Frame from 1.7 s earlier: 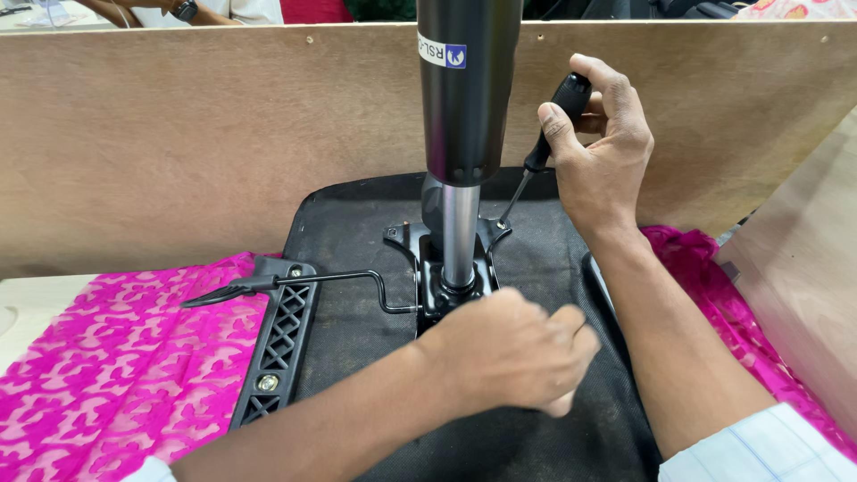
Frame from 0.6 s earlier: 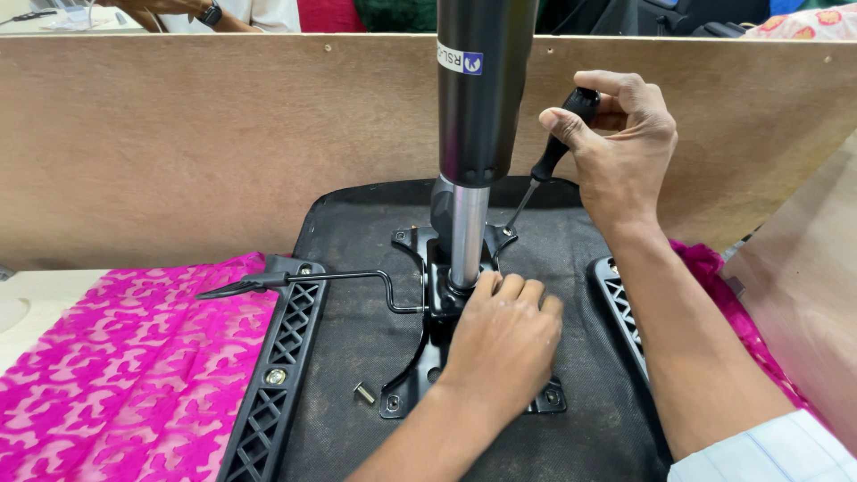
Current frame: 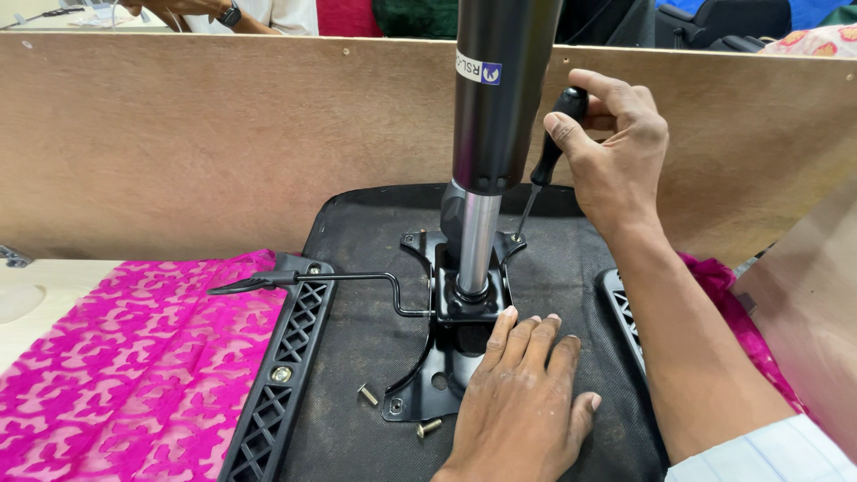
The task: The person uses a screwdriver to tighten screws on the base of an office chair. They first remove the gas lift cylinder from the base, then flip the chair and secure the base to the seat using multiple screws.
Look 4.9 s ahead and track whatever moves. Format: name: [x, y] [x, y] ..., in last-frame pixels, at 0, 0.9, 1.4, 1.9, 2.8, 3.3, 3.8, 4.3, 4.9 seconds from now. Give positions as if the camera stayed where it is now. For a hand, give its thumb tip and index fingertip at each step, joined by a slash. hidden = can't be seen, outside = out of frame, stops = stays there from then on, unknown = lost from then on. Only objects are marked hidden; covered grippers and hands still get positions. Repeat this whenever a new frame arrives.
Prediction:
left hand: [593, 402]/[566, 339] [588, 404]/[560, 344] [588, 406]/[559, 348] [589, 405]/[560, 350] [589, 407]/[562, 354] stops
right hand: [547, 118]/[570, 72] [545, 109]/[569, 74] [563, 100]/[587, 67] [564, 101]/[574, 64] [527, 116]/[568, 68] [544, 127]/[592, 65] [545, 128]/[594, 68] [549, 131]/[600, 76] [554, 130]/[608, 78]

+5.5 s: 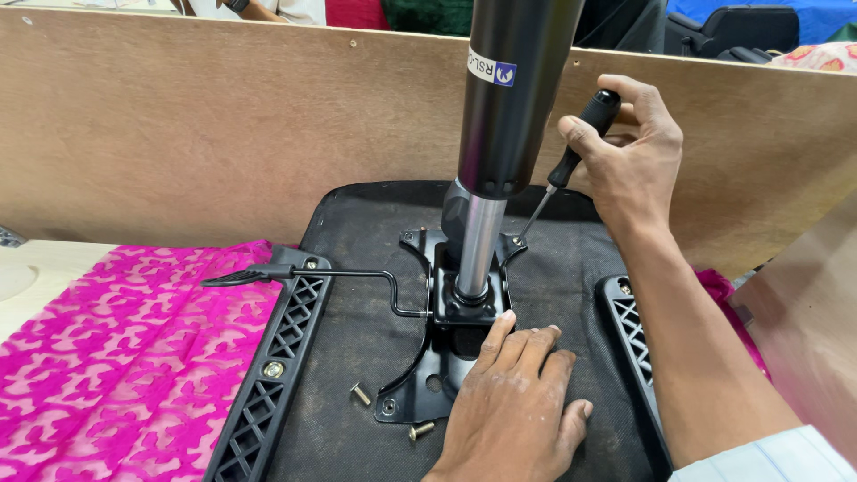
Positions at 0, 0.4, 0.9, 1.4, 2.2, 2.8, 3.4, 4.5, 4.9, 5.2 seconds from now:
black-handled screwdriver: [570, 159] [561, 165] [597, 173] [554, 274] [489, 264] stops
wheeled chair base with gas lift and mounting plate: [494, 171] [494, 171] [494, 171] [525, 167] [473, 68] [172, 97] outside outside outside outside
small metal screw: [517, 241] [521, 244] [521, 244] [516, 232] [507, 213] [291, 208] [87, 288] hidden hidden hidden
left hand: [586, 416]/[561, 361] [586, 413]/[562, 356] [562, 359]/[553, 329] [552, 207]/[533, 256] [502, 135]/[494, 190] [232, 129]/[235, 162] outside [43, 326]/[43, 342] [72, 346]/[66, 381] [81, 345]/[85, 378]
right hand: [562, 126]/[601, 83] [590, 123]/[597, 85] [620, 119]/[654, 97] [554, 217]/[565, 213] [539, 223]/[549, 225] [477, 209]/[492, 201] [26, 322]/[18, 245] outside outside outside

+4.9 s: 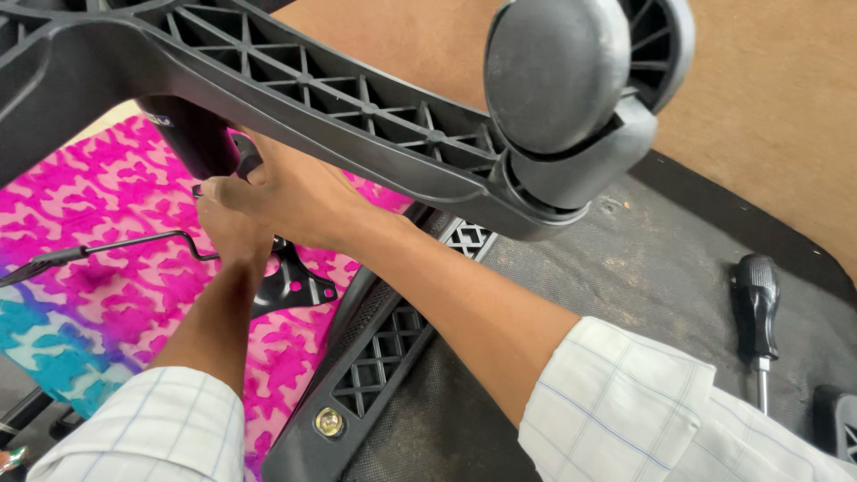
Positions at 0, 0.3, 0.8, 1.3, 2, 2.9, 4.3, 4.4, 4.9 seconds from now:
wheeled chair base with gas lift and mounting plate: [198, 141] [205, 149] [226, 151] [255, 152] stops
left hand: [260, 177]/[247, 208] [269, 181]/[262, 213] [287, 219]/[297, 240] [472, 342]/[416, 281] [518, 319]/[459, 241] [578, 416]/[581, 392] [602, 369]/[578, 331] [540, 340]/[516, 306] [459, 312]/[415, 316]
right hand: [214, 194]/[230, 114] [227, 205]/[235, 104] [353, 299]/[357, 210] [506, 384]/[513, 308] outside/[553, 404] outside/[614, 444] [780, 447]/[799, 422] [760, 437]/[786, 410] [746, 307]/[778, 303]

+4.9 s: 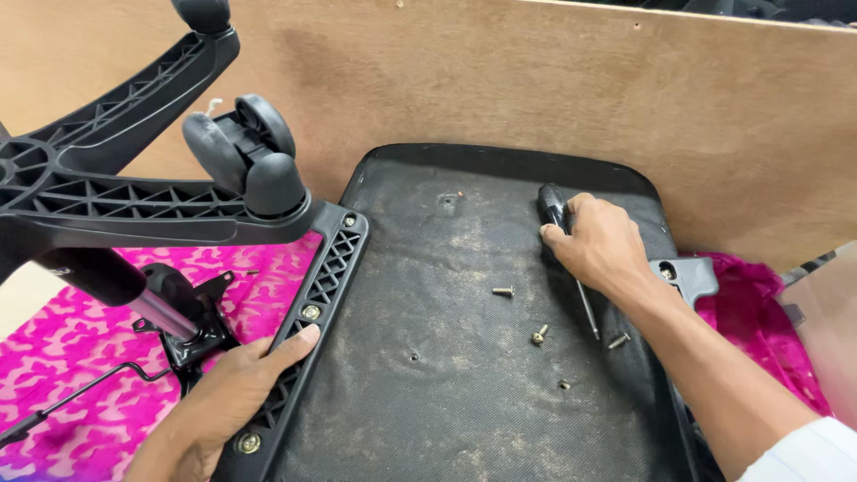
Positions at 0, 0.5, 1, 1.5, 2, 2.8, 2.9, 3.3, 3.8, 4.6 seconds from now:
black-handled screwdriver: [568, 248] [416, 285] [310, 317] [306, 323] [287, 317] [184, 391] [165, 402] [161, 401] [101, 420] [106, 434]
left hand: [317, 326]/[305, 348] [325, 331]/[349, 361] [333, 349]/[339, 381] [330, 342]/[349, 361] [339, 334]/[345, 371] [338, 329]/[346, 350] [339, 327]/[347, 356] [342, 329]/[363, 355] [354, 354]/[354, 369] [335, 338]/[344, 367]
right hand: [542, 231]/[570, 218] [403, 279]/[442, 200] [297, 346]/[395, 202] [304, 343]/[380, 206] [277, 341]/[359, 200] [206, 412]/[234, 321] [188, 416]/[206, 326] [173, 421]/[205, 296] [95, 427]/[113, 294] [80, 443]/[103, 310]

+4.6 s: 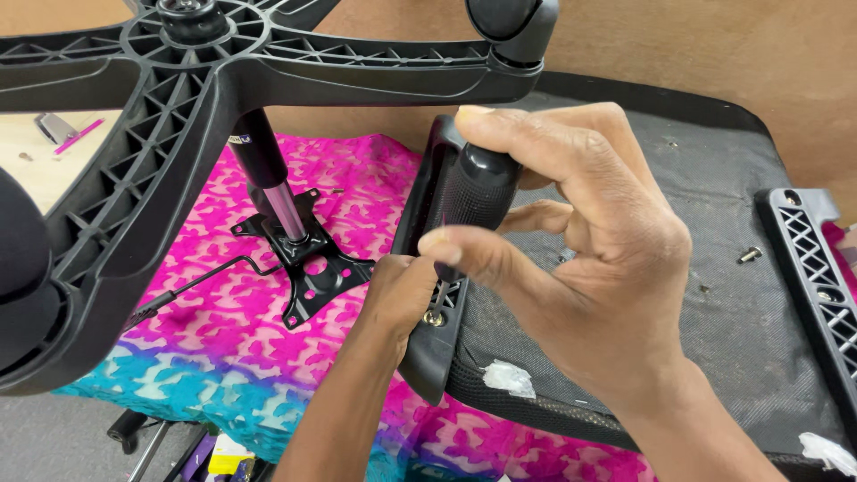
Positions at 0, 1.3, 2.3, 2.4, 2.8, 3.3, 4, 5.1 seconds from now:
black-handled screwdriver: [466, 221] [466, 255] [459, 237] [461, 238] [455, 236] [482, 237] [481, 244] [474, 228]
left hand: [448, 253]/[448, 284] [454, 258]/[467, 294] [462, 252]/[425, 283] [462, 251]/[414, 277] [467, 260]/[417, 282] [465, 253]/[409, 274] [469, 257]/[412, 287] [464, 260]/[426, 295]
right hand: [425, 234]/[469, 110] [478, 250]/[522, 151] [468, 217]/[510, 120] [449, 232]/[505, 130] [460, 214]/[490, 130] [461, 226]/[531, 136] [501, 210]/[532, 138] [481, 209]/[520, 126]

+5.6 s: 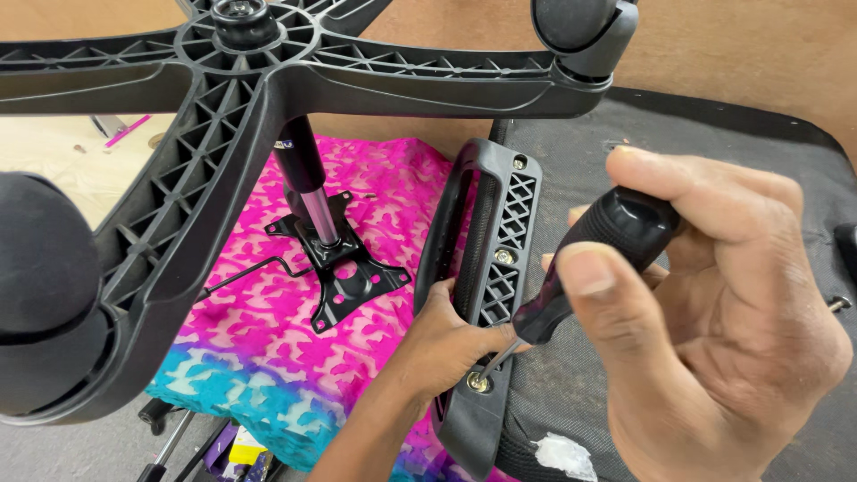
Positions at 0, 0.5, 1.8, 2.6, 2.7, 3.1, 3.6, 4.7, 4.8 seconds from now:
black-handled screwdriver: [569, 281] [562, 289] [554, 285] [533, 275] [532, 277] [560, 264] [561, 280] [557, 260] [555, 261]
left hand: [527, 332]/[469, 289] [519, 305]/[507, 316] [501, 298]/[483, 304] [510, 298]/[475, 319] [510, 298]/[473, 317] [527, 323]/[458, 313] [516, 318]/[479, 310] [488, 395]/[491, 359] [490, 402]/[489, 370]
right hand: [584, 235]/[632, 163] [584, 264]/[618, 185] [517, 288]/[604, 181] [546, 245]/[581, 164] [512, 249]/[572, 176] [583, 235]/[640, 155] [598, 246]/[652, 159] [560, 233]/[631, 133] [589, 228]/[633, 144]

